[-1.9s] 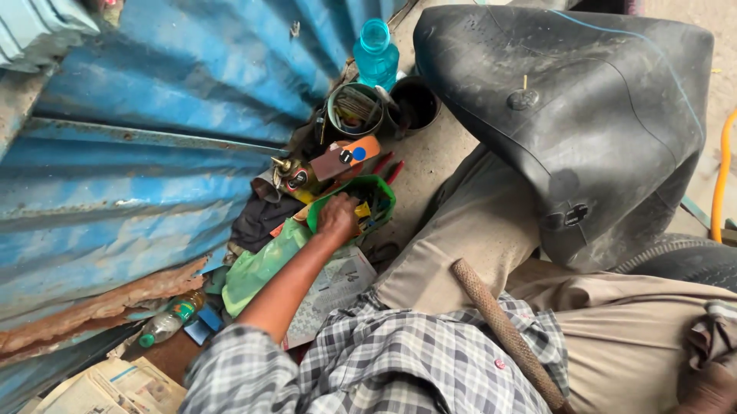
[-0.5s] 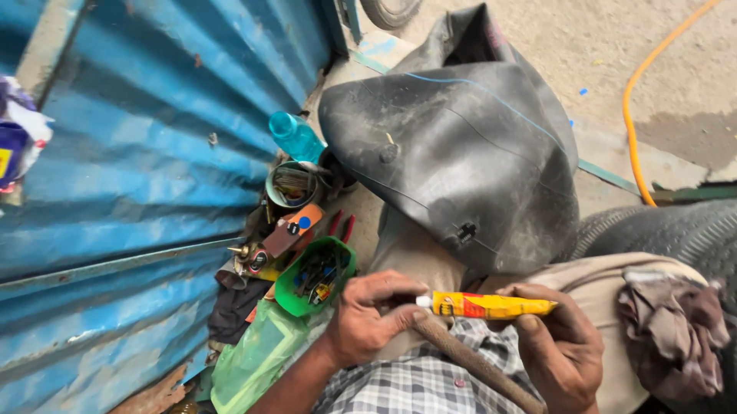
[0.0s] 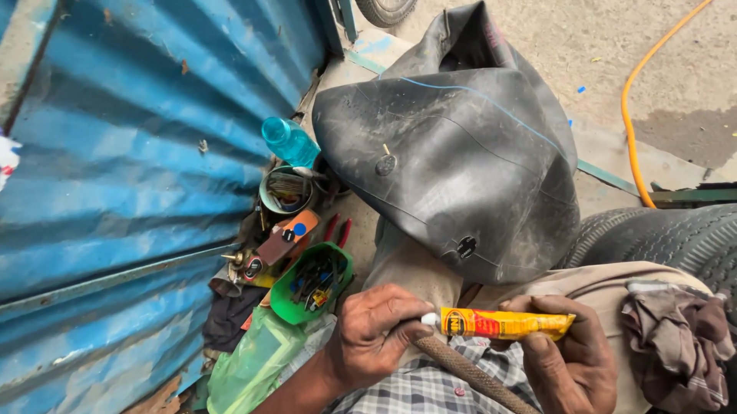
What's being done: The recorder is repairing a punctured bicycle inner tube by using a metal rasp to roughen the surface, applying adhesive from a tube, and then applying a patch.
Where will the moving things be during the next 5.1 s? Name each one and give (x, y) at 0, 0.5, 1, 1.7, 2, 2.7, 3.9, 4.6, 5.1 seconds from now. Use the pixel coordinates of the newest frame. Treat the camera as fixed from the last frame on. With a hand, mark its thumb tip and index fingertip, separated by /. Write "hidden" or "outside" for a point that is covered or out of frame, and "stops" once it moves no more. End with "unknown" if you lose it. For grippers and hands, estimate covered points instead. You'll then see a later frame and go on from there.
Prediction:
yellow adhesive tube: (502, 324) (510, 279) (509, 247) (506, 232) (501, 223) (499, 227) (511, 227) (506, 225) (501, 223)
small white cap: (430, 319) (438, 278) (437, 247) (440, 230) (441, 222) (440, 225) (398, 236) (383, 257) (387, 257)
left hand: (430, 329)/(428, 310) (435, 288)/(430, 269) (436, 260)/(431, 230) (434, 238)/(435, 220) (439, 227)/(434, 214) (438, 235)/(434, 217) (402, 243)/(395, 225) (385, 264)/(383, 254) (387, 262)/(385, 254)
right hand: (539, 336)/(539, 300) (559, 287)/(562, 239) (556, 250)/(555, 207) (549, 233)/(545, 198) (542, 223)/(538, 193) (539, 226)/(533, 195) (564, 225)/(553, 200) (555, 219)/(546, 199) (546, 219)/(543, 197)

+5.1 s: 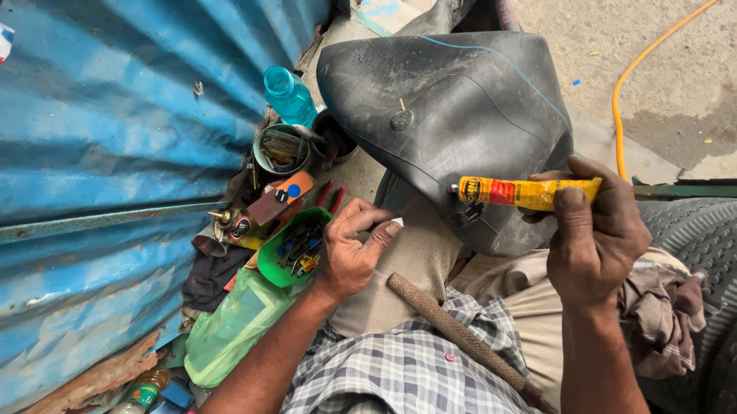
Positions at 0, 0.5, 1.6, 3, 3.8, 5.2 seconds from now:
yellow adhesive tube: (524, 193) (523, 200) (489, 235) (489, 246) (466, 271) (467, 298)
small white cap: (397, 222) (398, 222) (411, 233) (425, 245) (416, 253) (416, 291)
left hand: (398, 226)/(395, 220) (400, 225)/(396, 222) (409, 238)/(419, 231) (429, 254)/(421, 241) (427, 267)/(433, 235) (411, 303)/(424, 272)
right hand: (573, 190)/(571, 170) (565, 194)/(573, 168) (554, 216)/(535, 189) (553, 226)/(535, 203) (516, 260)/(504, 239) (498, 274)/(474, 254)

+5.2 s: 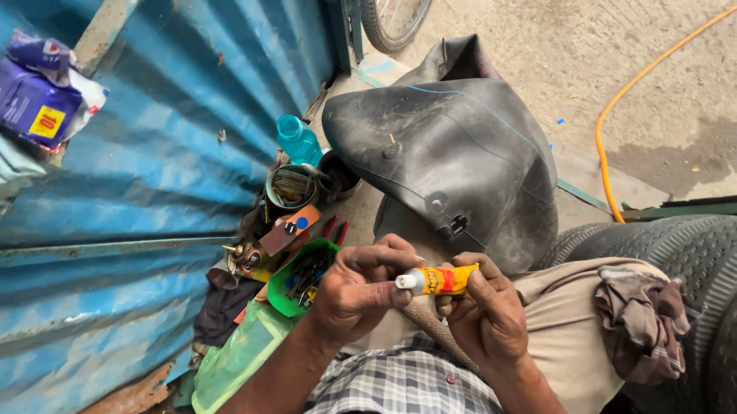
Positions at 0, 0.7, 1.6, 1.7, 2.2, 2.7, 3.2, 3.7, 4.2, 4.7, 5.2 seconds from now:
yellow adhesive tube: (444, 279) (456, 260) (428, 263) (399, 262) (302, 277) (309, 259) stops
small white cap: (404, 282) (406, 251) (376, 256) (351, 262) (320, 266) (288, 269) stops
black rubber inner tube: (449, 155) (449, 155) (449, 155) (449, 155) (449, 155) (441, 147) (435, 138) stops
left hand: (400, 293)/(410, 265) (373, 247)/(373, 237) (376, 265)/(371, 236) (367, 279)/(363, 231) (294, 273)/(278, 264) (394, 191)/(403, 198) (393, 183)/(398, 181) stops
right hand: (480, 275)/(459, 259) (496, 266)/(482, 250) (465, 264)/(457, 242) (433, 266)/(430, 240) (495, 236)/(494, 225) (433, 234)/(440, 195) (424, 234)/(432, 193) (420, 234)/(426, 194) stops

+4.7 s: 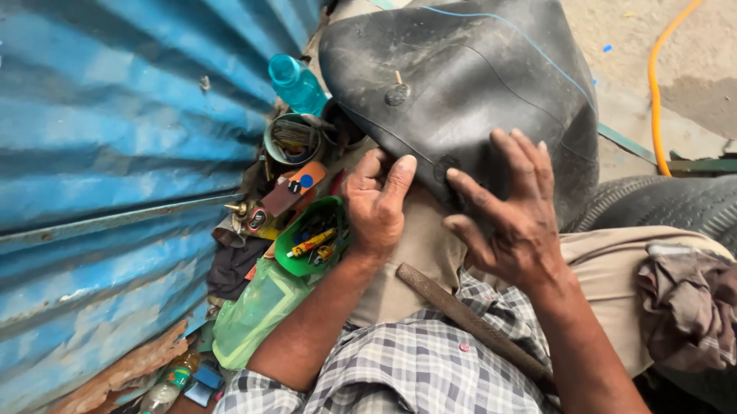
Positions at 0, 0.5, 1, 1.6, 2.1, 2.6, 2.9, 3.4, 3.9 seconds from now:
right hand: (439, 219)/(448, 170) (438, 214)/(449, 165) (432, 213)/(443, 163) (434, 216)/(444, 169) (438, 214)/(450, 168) (431, 216)/(440, 171) (439, 219)/(451, 177) (432, 205)/(450, 158) (440, 212)/(457, 168)

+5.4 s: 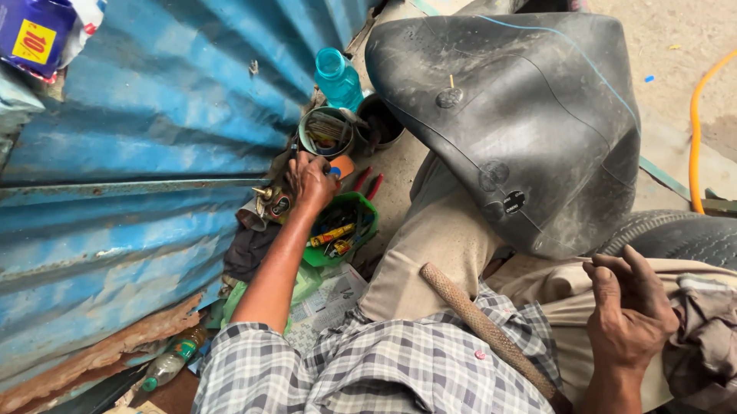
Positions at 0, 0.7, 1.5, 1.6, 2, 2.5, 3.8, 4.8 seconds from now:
round repair patch with blue backing: (334, 173) (326, 156) (494, 268) (492, 268) (505, 275) (505, 271) (501, 257) (514, 270)
blue backing film piece: hidden hidden hidden hidden hidden hidden (499, 260) (514, 274)
left hand: (335, 176)/(328, 171) (324, 163)/(318, 162) (487, 269)/(496, 252) (490, 268)/(494, 252) (486, 254)/(495, 249) (495, 271)/(503, 262) (494, 260)/(499, 256) (506, 268)/(508, 251)
right hand: (603, 269)/(621, 252) (596, 271)/(614, 251) (512, 279)/(538, 243) (509, 281)/(535, 244) (524, 282)/(543, 244) (523, 282)/(554, 243) (704, 269)/outside (529, 273)/(562, 232)

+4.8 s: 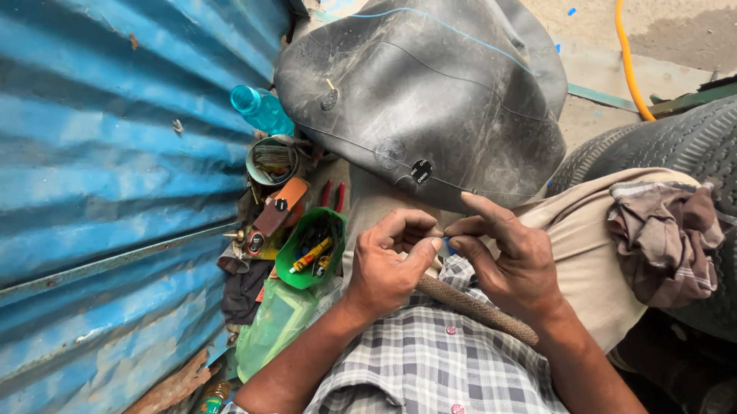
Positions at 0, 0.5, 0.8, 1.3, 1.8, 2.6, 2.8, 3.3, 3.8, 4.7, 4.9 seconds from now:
black rubber inner tube: (426, 101) (426, 101) (426, 101) (426, 101) (426, 101) (413, 94) stops
round repair patch with blue backing: (442, 241) (437, 240) (442, 244) (422, 242) (413, 246) (397, 155) (391, 155) (384, 156) stops
blue backing film piece: (447, 245) (445, 240) (450, 246) hidden hidden (560, 75) stops
left hand: (436, 242)/(434, 226) (432, 238)/(431, 225) (436, 244)/(432, 230) (405, 234)/(400, 223) (403, 236)/(401, 226) (344, 154)/(357, 167) (345, 153)/(358, 164) (344, 154)/(359, 166) (344, 154)/(360, 163) (347, 147)/(349, 150) (350, 149)/(354, 154)
right hand: (457, 240)/(465, 193) (457, 250)/(464, 207) (465, 241)/(468, 206) (473, 247)/(482, 227) (431, 251)/(413, 247) (411, 146)/(409, 97) (406, 145)/(401, 96) (399, 148)/(390, 99) (394, 145)/(387, 95) (387, 159)/(392, 70) (378, 164)/(396, 61)

